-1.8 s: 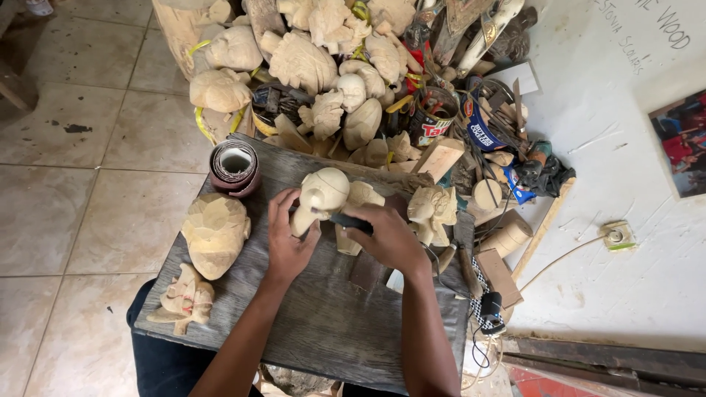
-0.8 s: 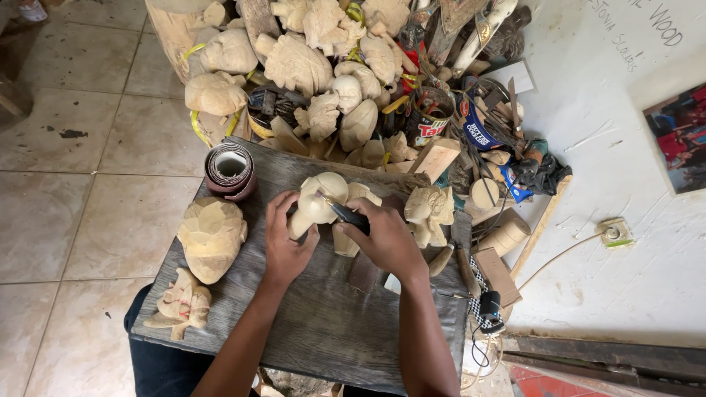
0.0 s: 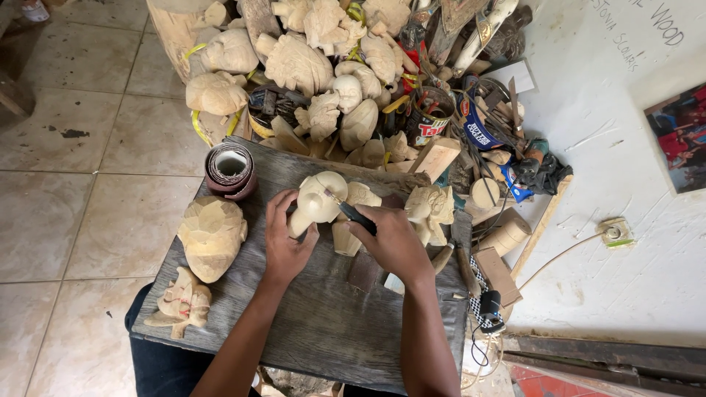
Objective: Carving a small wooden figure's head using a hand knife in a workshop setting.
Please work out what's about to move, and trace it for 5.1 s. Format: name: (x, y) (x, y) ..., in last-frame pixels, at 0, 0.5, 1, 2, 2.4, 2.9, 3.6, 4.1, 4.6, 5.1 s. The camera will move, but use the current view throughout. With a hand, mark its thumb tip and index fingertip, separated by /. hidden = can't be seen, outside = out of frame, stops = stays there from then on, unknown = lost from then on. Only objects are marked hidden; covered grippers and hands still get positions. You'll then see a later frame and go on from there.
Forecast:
left hand: (312, 221)/(295, 192) (312, 221)/(295, 192) (312, 221)/(295, 192) (311, 220)/(293, 192) (310, 218)/(291, 192) (310, 218)/(290, 191) (310, 216)/(287, 189) (311, 216)/(285, 188) (317, 217)/(293, 188) (332, 229)/(294, 190)
right hand: (345, 223)/(345, 210) (346, 220)/(348, 203) (344, 223)/(345, 209) (343, 220)/(343, 209) (340, 225)/(340, 222) (338, 227)/(339, 226) (337, 229)/(339, 230) (336, 221)/(344, 229) (342, 220)/(343, 219) (343, 227)/(341, 218)

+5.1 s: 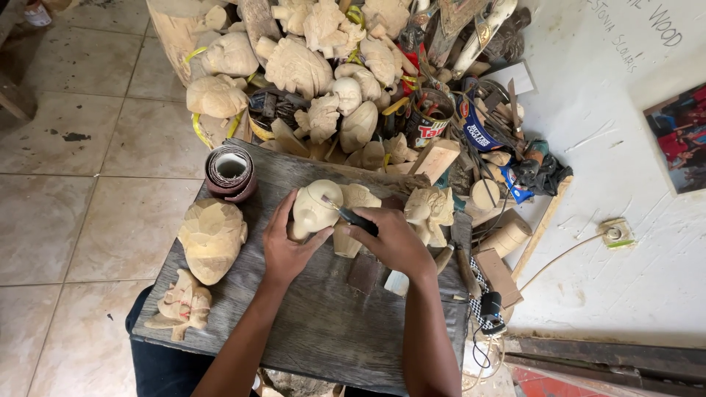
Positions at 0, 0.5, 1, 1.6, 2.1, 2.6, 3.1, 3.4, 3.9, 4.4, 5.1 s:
left hand: (331, 230)/(293, 191) (333, 231)/(295, 191) (331, 229)/(293, 190) (325, 223)/(297, 189) (320, 221)/(294, 191) (311, 223)/(294, 190) stops
right hand: (341, 228)/(340, 219) (345, 236)/(337, 222) (346, 235)/(342, 222) (343, 240)/(335, 225) (342, 230)/(338, 220) (342, 231)/(341, 226) (340, 228)/(339, 224) (335, 234)/(335, 237) (335, 237)/(334, 234) (343, 235)/(338, 218) (341, 234)/(336, 221)

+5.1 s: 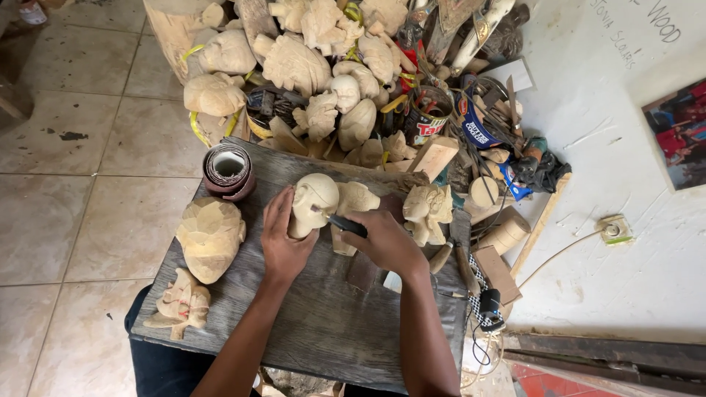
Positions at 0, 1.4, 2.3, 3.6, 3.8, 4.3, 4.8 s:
black-handled carving tool: (343, 224) (346, 223) (357, 215) (344, 223) (349, 214) (343, 219) (345, 219)
right hand: (340, 233)/(335, 220) (341, 233)/(337, 218) (353, 226)/(348, 207) (340, 235)/(341, 214) (344, 232)/(350, 229) (340, 231)/(346, 234) (341, 229)/(343, 224)

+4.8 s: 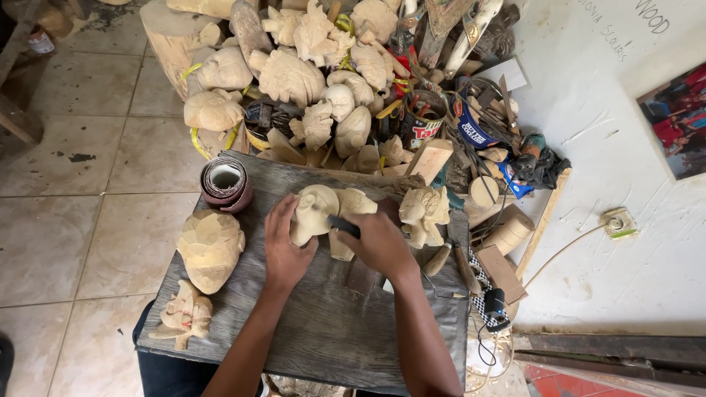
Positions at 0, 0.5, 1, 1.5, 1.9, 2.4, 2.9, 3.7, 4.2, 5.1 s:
smooth pale wooden figure head with neck: (313, 212) (314, 211) (313, 211) (313, 212) (314, 212) (313, 210) (308, 205) (291, 203) (294, 202) (300, 205)
left hand: (310, 234)/(296, 199) (310, 234)/(296, 198) (311, 234)/(293, 199) (312, 233)/(292, 198) (312, 235)/(293, 198) (313, 231)/(292, 198) (315, 227)/(282, 198) (304, 223)/(282, 202) (308, 224)/(288, 209) (314, 226)/(290, 206)
right hand: (337, 235)/(339, 230) (340, 227)/(342, 219) (334, 237)/(338, 234) (340, 230)/(343, 223) (337, 235)/(338, 228) (342, 233)/(340, 227) (340, 229)/(341, 210) (334, 226)/(334, 207) (336, 224)/(337, 204) (329, 236)/(325, 212)

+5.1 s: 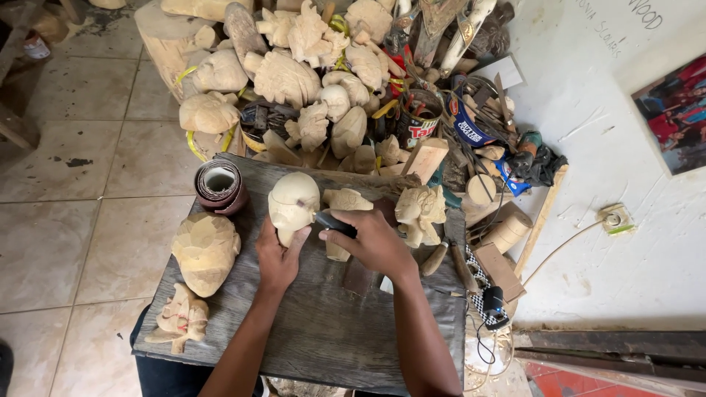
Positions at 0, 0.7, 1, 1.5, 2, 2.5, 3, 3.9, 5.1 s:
smooth pale wooden figure head with neck: (293, 205) (296, 204) (295, 204) (298, 205) (299, 205) (301, 206) (302, 206) (303, 206) (296, 221)
right hand: (322, 236)/(318, 212) (326, 234)/(323, 221) (326, 229)/(327, 226) (330, 223)/(333, 224) (330, 219)/(333, 222) (330, 224)/(328, 218) (327, 231)/(325, 221) (332, 231)/(328, 220) (335, 232)/(332, 224)

